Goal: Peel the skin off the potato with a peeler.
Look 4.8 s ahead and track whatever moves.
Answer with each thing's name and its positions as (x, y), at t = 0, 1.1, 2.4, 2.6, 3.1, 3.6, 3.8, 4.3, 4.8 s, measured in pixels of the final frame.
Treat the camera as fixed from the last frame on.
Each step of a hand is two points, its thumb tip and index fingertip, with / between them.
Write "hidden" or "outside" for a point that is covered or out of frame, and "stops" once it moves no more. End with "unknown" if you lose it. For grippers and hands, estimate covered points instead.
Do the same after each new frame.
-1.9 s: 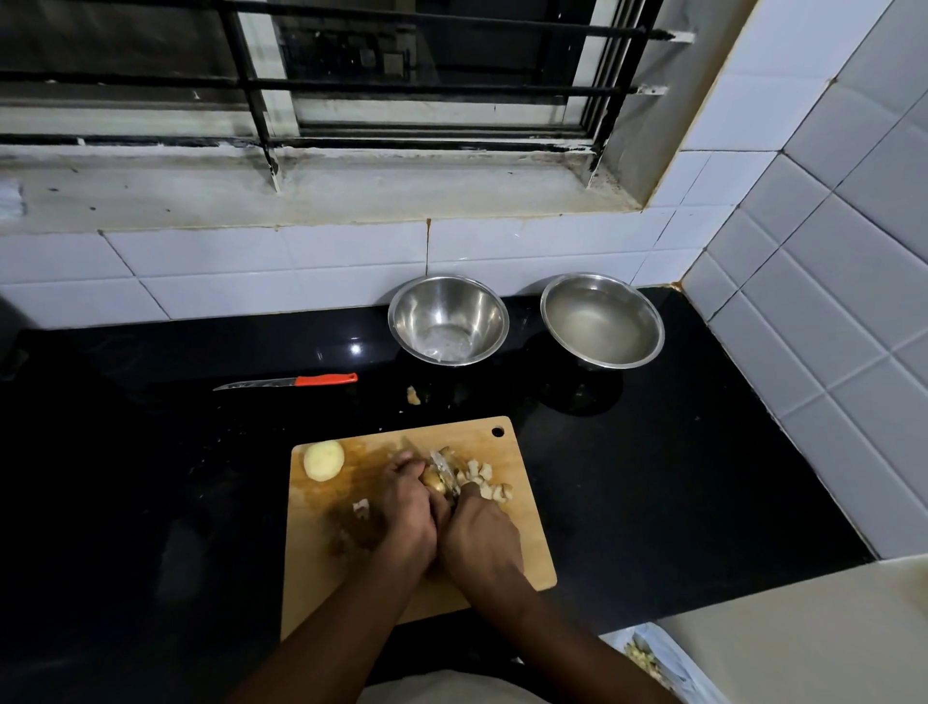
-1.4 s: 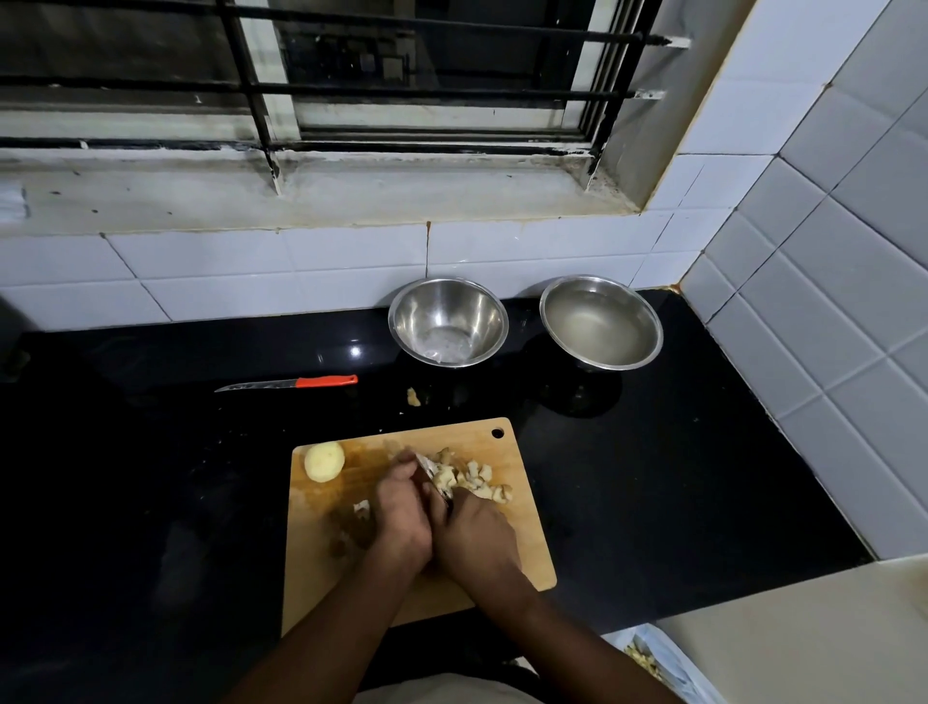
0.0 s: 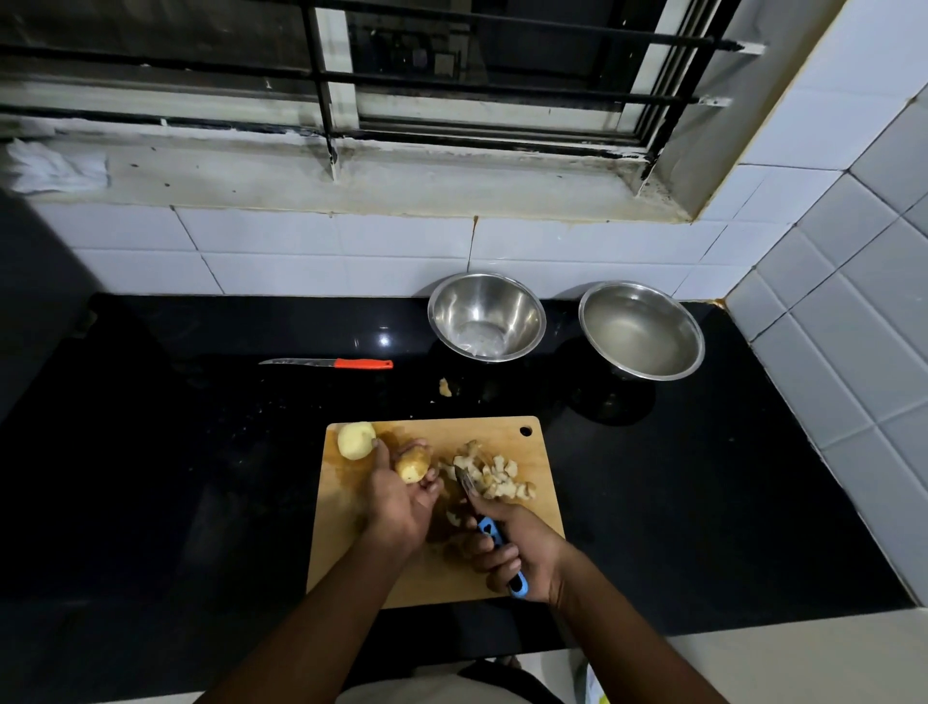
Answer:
partly peeled potato: (413, 464) (439, 479) (452, 456) (446, 454) (449, 454) (436, 444) (439, 451) (408, 452) (435, 473)
blue-handled peeler: (484, 521) (470, 480) (453, 470) (455, 464) (461, 459) (502, 487) (491, 469) (490, 462) (477, 463)
left hand: (384, 439)/(425, 446) (429, 478)/(468, 478) (428, 475)/(460, 469) (430, 440)/(471, 454) (440, 432)/(479, 449) (433, 412)/(452, 431) (428, 417)/(459, 434) (389, 423)/(414, 433) (452, 438)/(450, 445)
right hand: (459, 493)/(468, 527) (421, 489)/(466, 513) (436, 465)/(461, 475) (432, 461)/(465, 463) (444, 459)/(470, 462) (482, 453)/(478, 485) (451, 455)/(457, 460) (477, 467)/(488, 470) (473, 471)/(476, 453)

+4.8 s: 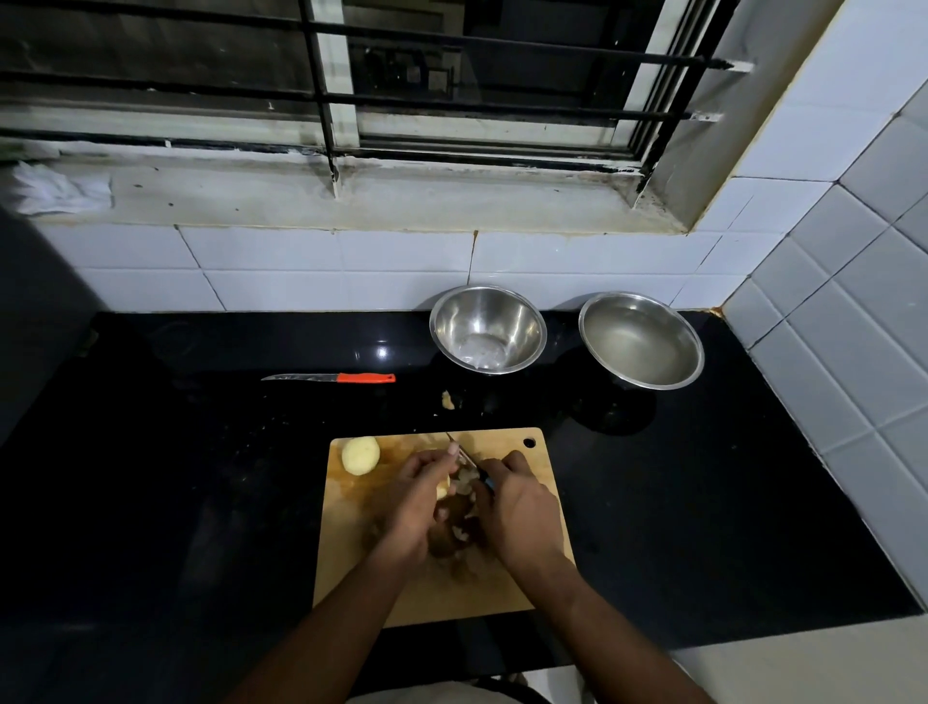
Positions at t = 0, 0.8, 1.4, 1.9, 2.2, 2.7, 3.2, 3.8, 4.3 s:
partly peeled potato: (441, 488) (436, 486) (437, 487) (448, 478) (452, 481) (454, 470) (459, 478) (458, 488) (455, 477)
left hand: (457, 452)/(455, 459) (458, 478)/(447, 481) (432, 459)/(445, 461) (445, 454)/(470, 456) (442, 457)/(462, 449) (444, 451)/(471, 448) (447, 438)/(480, 455) (449, 465)/(468, 480) (447, 459)/(468, 480)
right hand: (479, 484)/(481, 466) (495, 481)/(500, 472) (470, 475)/(469, 489) (440, 495)/(481, 489) (449, 490)/(482, 488) (455, 481)/(486, 491) (449, 500)/(482, 484) (454, 500)/(483, 480) (448, 496)/(485, 465)

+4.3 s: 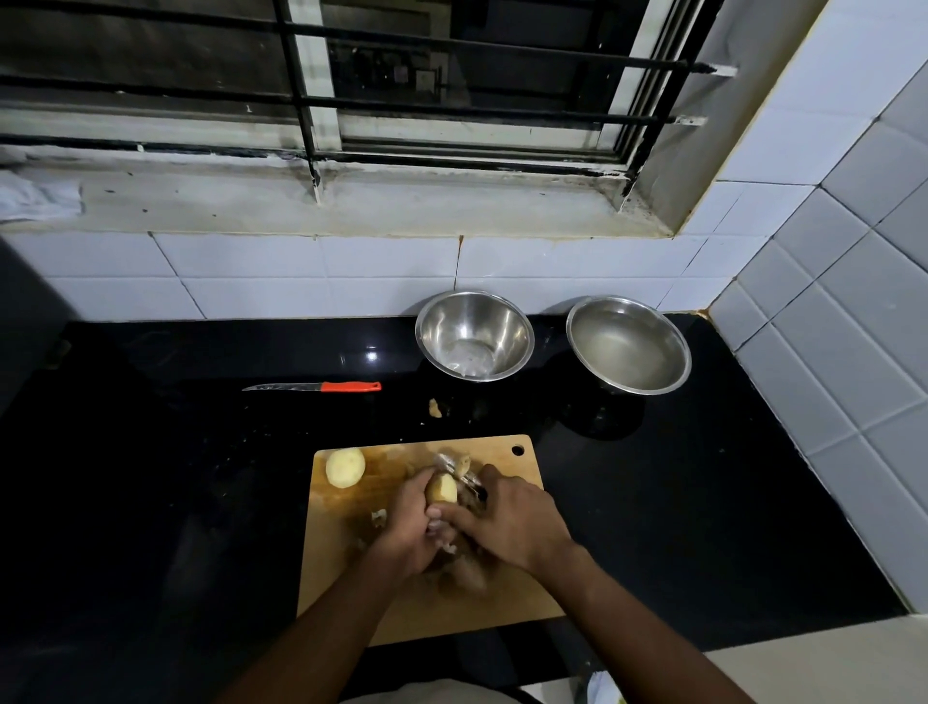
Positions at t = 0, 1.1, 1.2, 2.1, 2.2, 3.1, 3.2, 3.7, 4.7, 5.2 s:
left hand: (433, 470)/(455, 492) (443, 462)/(468, 487) (449, 463)/(472, 495) (450, 464)/(466, 479) (452, 453)/(474, 475) (439, 450)/(470, 488) (438, 451)/(467, 492) (431, 447)/(469, 496) (438, 464)/(472, 501) (444, 459)/(476, 501)
right hand: (433, 512)/(472, 477) (452, 500)/(479, 487) (452, 505)/(481, 482) (464, 494)/(486, 497) (462, 492)/(483, 496) (448, 503)/(479, 494) (450, 502)/(481, 503) (446, 506)/(475, 526) (448, 508)/(479, 507) (446, 512)/(476, 511)

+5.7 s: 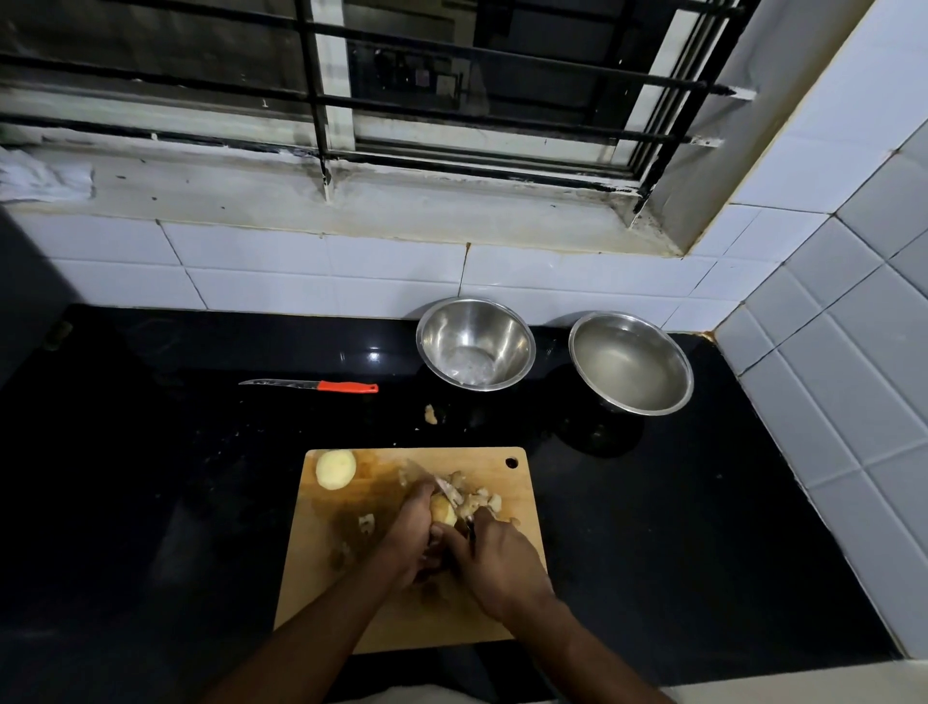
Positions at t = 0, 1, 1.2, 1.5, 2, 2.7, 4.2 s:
partly peeled potato: (442, 511) (449, 512) (446, 512) (449, 499) (459, 496) (457, 502) (456, 506)
blue-handled peeler: (460, 507) (467, 500) (459, 512) (454, 520) (483, 498) (473, 512) (477, 505)
left hand: (438, 485)/(455, 527) (446, 485)/(467, 513) (442, 489)/(471, 514) (450, 481)/(480, 502) (453, 469)/(461, 518) (455, 475)/(478, 520) (449, 479)/(471, 521)
right hand: (437, 525)/(462, 531) (441, 533)/(475, 507) (441, 534)/(465, 512) (439, 529)/(460, 519) (453, 512)/(484, 509) (454, 514)/(478, 520) (448, 528)/(480, 504)

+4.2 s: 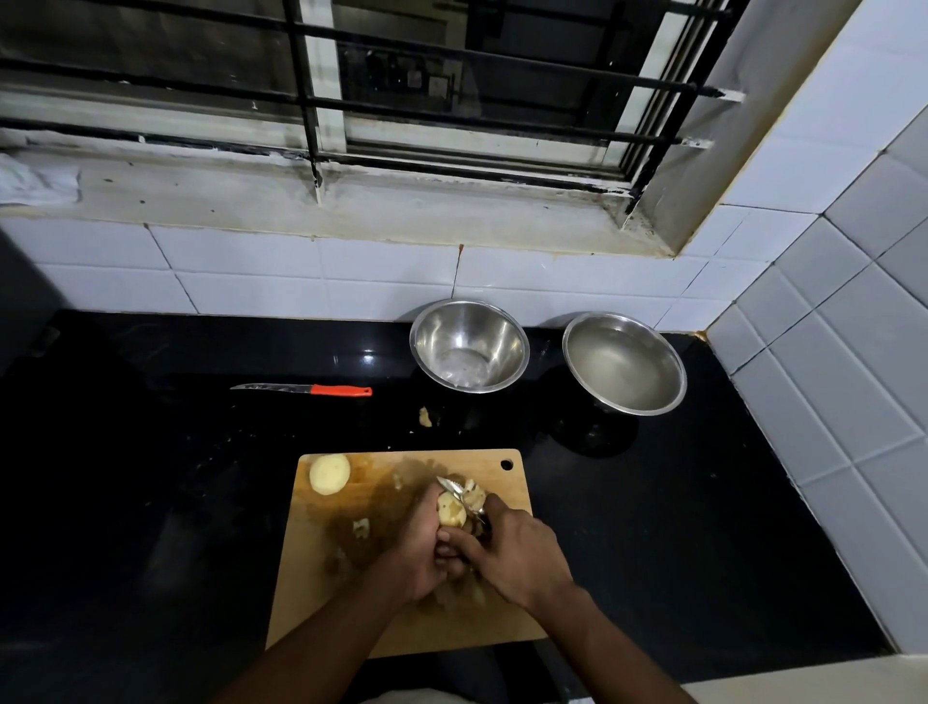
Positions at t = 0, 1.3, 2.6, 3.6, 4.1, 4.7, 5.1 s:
partly peeled potato: (451, 509) (436, 508) (447, 507) (421, 486) (428, 498) stops
blue-handled peeler: (473, 508) (453, 531) (470, 505) (475, 537) (461, 500) (448, 509) (458, 502)
left hand: (444, 482)/(467, 524) (425, 497)/(462, 522) (436, 494)/(442, 472) (414, 470)/(434, 470) (432, 475)/(454, 486) stops
right hand: (443, 532)/(476, 507) (440, 536)/(462, 541) (451, 512)/(460, 511) (462, 516)/(452, 540) (419, 509)/(439, 518) (428, 511)/(449, 526) (424, 507)/(447, 515)

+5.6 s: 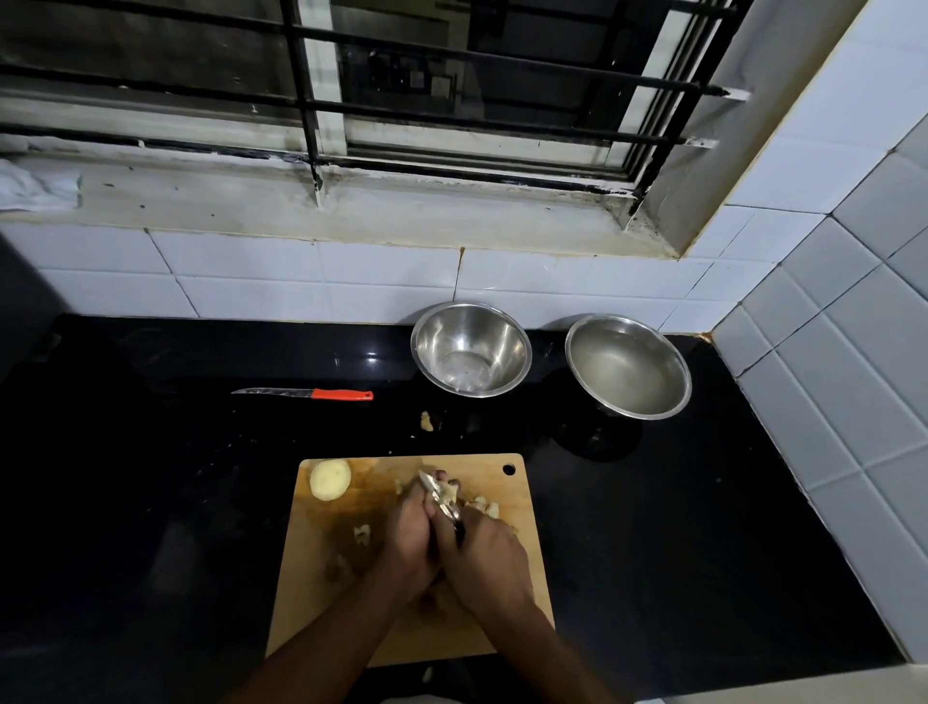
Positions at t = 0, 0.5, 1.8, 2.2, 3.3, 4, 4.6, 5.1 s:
partly peeled potato: (439, 498) (451, 501) (447, 489) (446, 491) (411, 494) (423, 510) (428, 498) (433, 492)
blue-handled peeler: (451, 512) (480, 505) (473, 495) (449, 513) (498, 536) (452, 515) (425, 514) (449, 494)
left hand: (429, 480)/(455, 486) (444, 472)/(466, 483) (442, 476)/(477, 488) (437, 489)/(469, 492) (403, 454)/(450, 454) (417, 472)/(455, 487) (409, 471)/(429, 492) (418, 468)/(458, 488)
right hand: (430, 508)/(446, 522) (454, 504)/(473, 513) (443, 502)/(477, 505) (434, 510)/(450, 528) (483, 501)/(460, 537) (400, 529)/(442, 547) (407, 514)/(431, 510) (415, 501)/(448, 503)

